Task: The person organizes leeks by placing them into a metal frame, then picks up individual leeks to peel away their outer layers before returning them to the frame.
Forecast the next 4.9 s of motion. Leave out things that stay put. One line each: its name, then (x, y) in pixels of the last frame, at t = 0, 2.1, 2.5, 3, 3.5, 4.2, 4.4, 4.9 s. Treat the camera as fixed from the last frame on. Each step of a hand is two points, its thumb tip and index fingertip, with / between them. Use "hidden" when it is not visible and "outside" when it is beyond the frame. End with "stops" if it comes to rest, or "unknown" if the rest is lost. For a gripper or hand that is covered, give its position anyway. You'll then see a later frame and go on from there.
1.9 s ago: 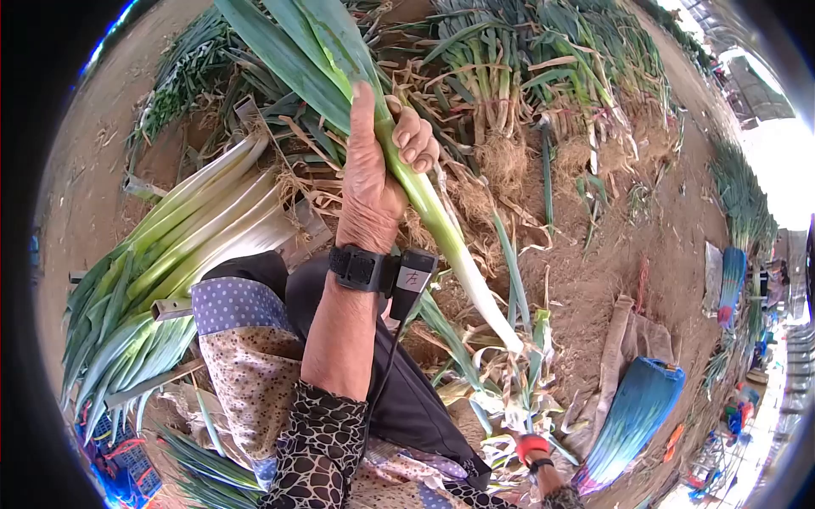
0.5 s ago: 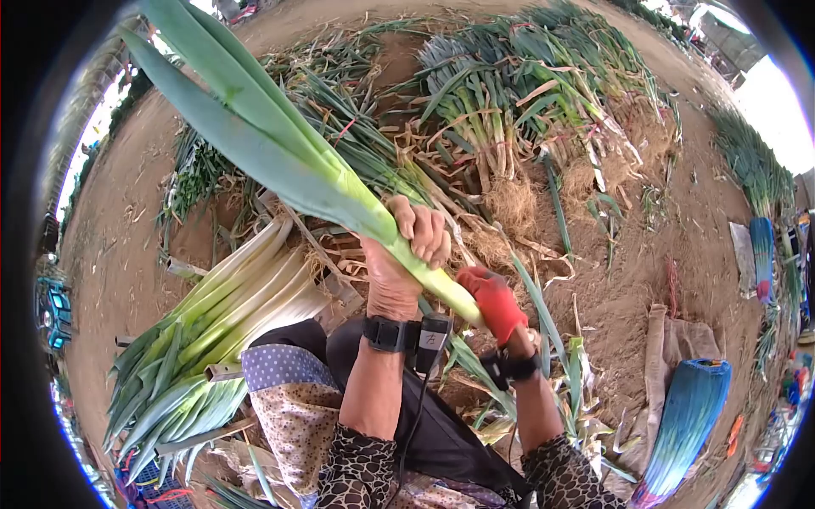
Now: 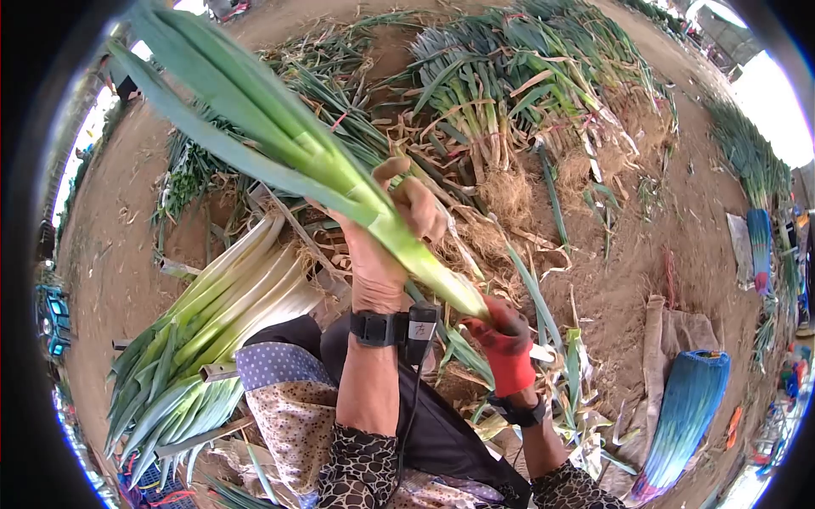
large leek with a long white stalk: (363, 206) (359, 222) (299, 228) (326, 226) (338, 227) (351, 223) (353, 222) (369, 222)
left hand: (328, 190)/(409, 159) (297, 194)/(367, 195) (237, 218)/(303, 203) (259, 204)/(327, 196) (291, 179)/(331, 191) (287, 214)/(373, 206) (292, 220)/(380, 226) (309, 205)/(398, 228)
right hand: (465, 324)/(478, 291) (532, 391)/(536, 374) (574, 452)/(591, 436) (534, 390)/(546, 355) (544, 400)/(544, 394) (481, 303)/(507, 272) (463, 277)/(462, 270) (471, 282)/(477, 247)

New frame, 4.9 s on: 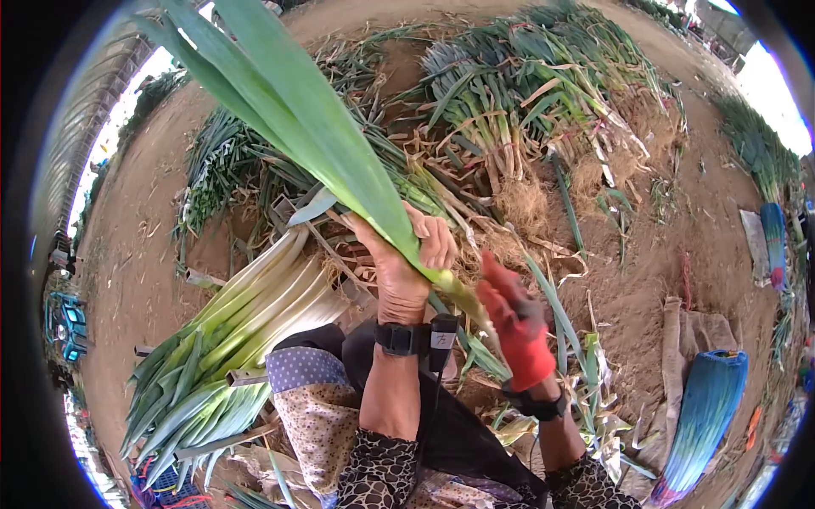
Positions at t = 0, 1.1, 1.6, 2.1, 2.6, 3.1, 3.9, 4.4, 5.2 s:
large leek with a long white stalk: (395, 232) (397, 251) (414, 239) (420, 249) (407, 242) (404, 243) (289, 274) outside hidden
left hand: (339, 217)/(420, 237) (342, 210)/(404, 245) (345, 224)/(415, 231) (345, 216)/(422, 232) (324, 218)/(398, 224) (315, 226)/(384, 224) (205, 288)/(250, 272) unknown
right hand: (489, 286)/(494, 253) (520, 330)/(513, 333) (509, 310)/(508, 299) (528, 317)/(524, 299) (528, 380)/(531, 370) (532, 381)/(527, 379) (433, 375)/(440, 342) (517, 327)/(530, 292) (508, 369)/(518, 352)

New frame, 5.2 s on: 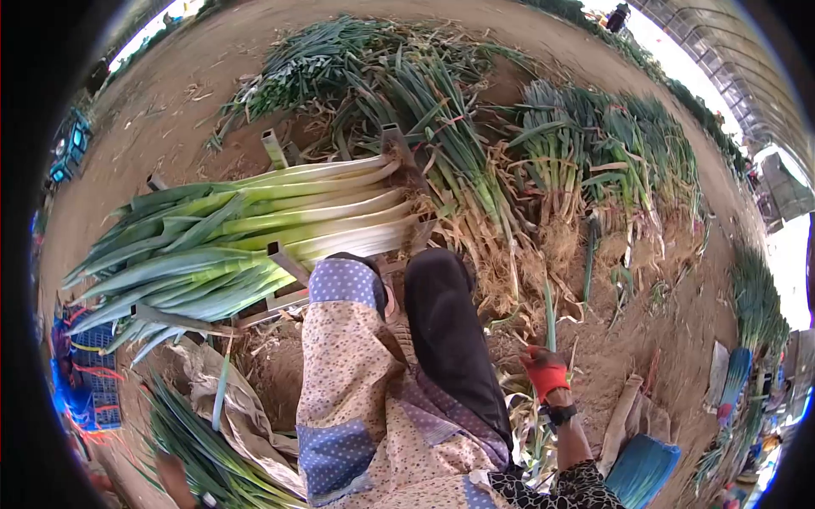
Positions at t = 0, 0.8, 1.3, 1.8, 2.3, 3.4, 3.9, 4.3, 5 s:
slender leek with a withered leaf: hidden hidden hidden (511, 181) (588, 229) (586, 205) (571, 216) (546, 214) (571, 221)
left hand: (158, 456)/(159, 445) (513, 197)/(519, 203) (540, 206)/(543, 212) (517, 201)/(517, 215) (603, 221)/(604, 231) (572, 189)/(572, 197) (575, 201)/(570, 195) (560, 194)/(574, 208) (586, 229)/(583, 218)
right hand: (521, 357)/(530, 348) (472, 278)/(471, 281) (474, 270)/(473, 272) (594, 255)/(589, 253) (599, 401)/(607, 394) (577, 368)/(586, 360) (575, 266)/(592, 252) (578, 299)/(573, 300) (577, 272)/(597, 246)

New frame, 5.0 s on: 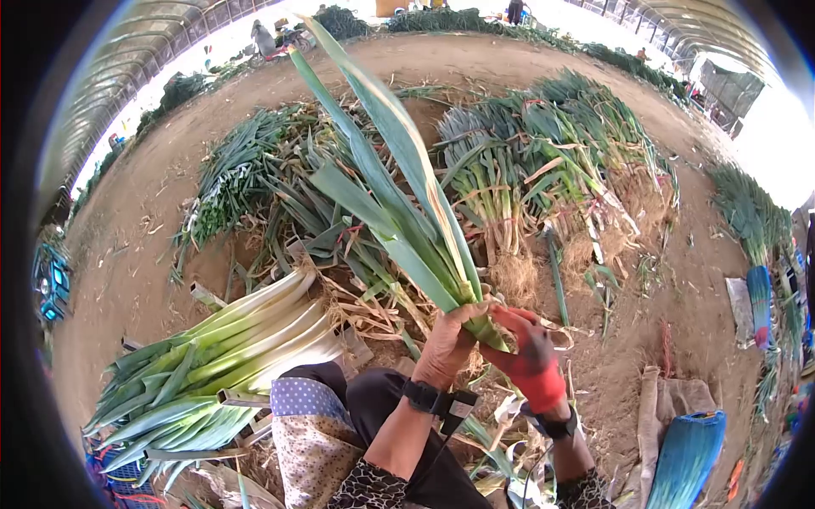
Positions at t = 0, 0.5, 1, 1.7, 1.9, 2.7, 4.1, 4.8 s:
slender leek with a withered leaf: (462, 299) (452, 294) (435, 291) (466, 285) (462, 289) (449, 277) (446, 287) (407, 278)
left hand: (480, 303)/(481, 286) (460, 283)/(458, 281) (426, 270)/(452, 274) (465, 290)/(483, 291) (460, 285)/(478, 288) (446, 274)/(465, 281) (431, 286)/(475, 295) (386, 267)/(425, 276)
right hand: (487, 352)/(500, 317) (495, 449)/(494, 450) (565, 487)/(571, 489) (477, 234)/(486, 227) (504, 248)/(507, 229) (504, 226)/(489, 227) (482, 289)/(512, 249) (519, 440)/(523, 434)

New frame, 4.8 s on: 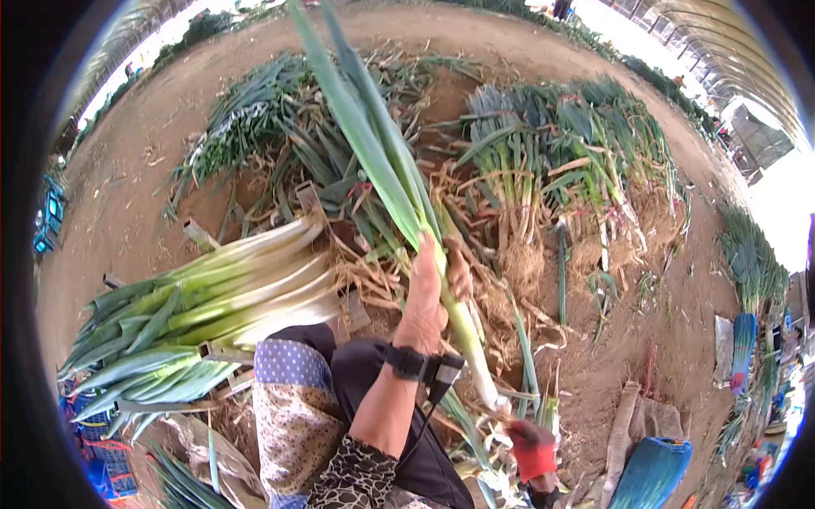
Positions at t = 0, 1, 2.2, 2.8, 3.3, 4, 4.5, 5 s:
slender leek with a withered leaf: (433, 248) (178, 226) hidden hidden hidden hidden hidden hidden
leek with long fanned green leaves: hidden hidden hidden hidden hidden (404, 240) (540, 318) (506, 274)
left hand: (420, 233)/(459, 251) (251, 285)/(292, 302) unknown
right hand: (511, 434)/(516, 429) (325, 361)/(327, 337) (280, 444)/(284, 431) (485, 453)/(490, 451) (442, 341)/(442, 342) (448, 319)/(448, 312) (593, 433)/(613, 423) (577, 378)/(595, 362)

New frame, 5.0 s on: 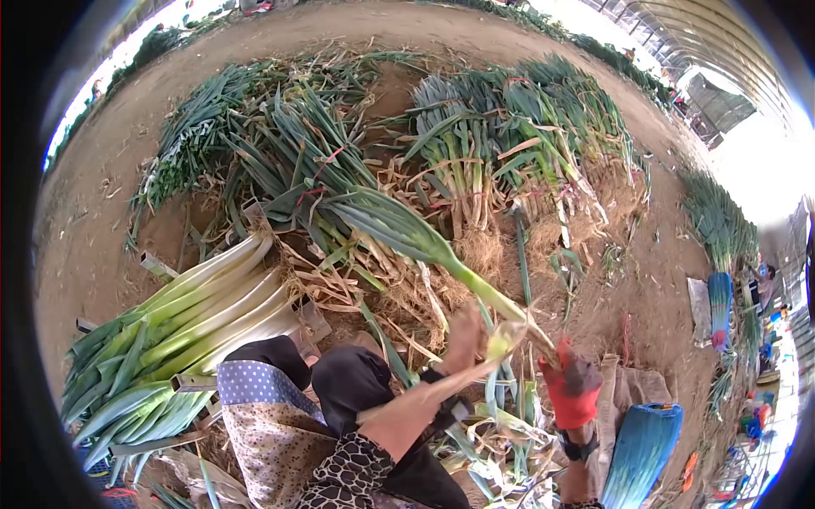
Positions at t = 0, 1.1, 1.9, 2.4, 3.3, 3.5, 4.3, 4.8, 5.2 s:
leek with long fanned green leaves: (456, 267) (411, 260) (406, 267) (421, 265) (422, 264) (413, 263) (437, 271) (412, 277) (402, 280)
left hand: (472, 300)/(487, 321) (409, 256)/(445, 268) (401, 253)/(436, 258) (420, 252)/(440, 258) (428, 251)/(437, 260) (418, 247)/(422, 254) (449, 270)/(446, 259) (422, 259)/(418, 259) (413, 254)/(408, 250)
right hand: (544, 364)/(561, 346) (474, 320)/(480, 318) (492, 373)/(498, 379) (483, 342)/(500, 313) (436, 331)/(449, 320) (438, 395)/(453, 394) (472, 329)/(486, 298) (446, 420)/(450, 416) (508, 478)/(516, 474)

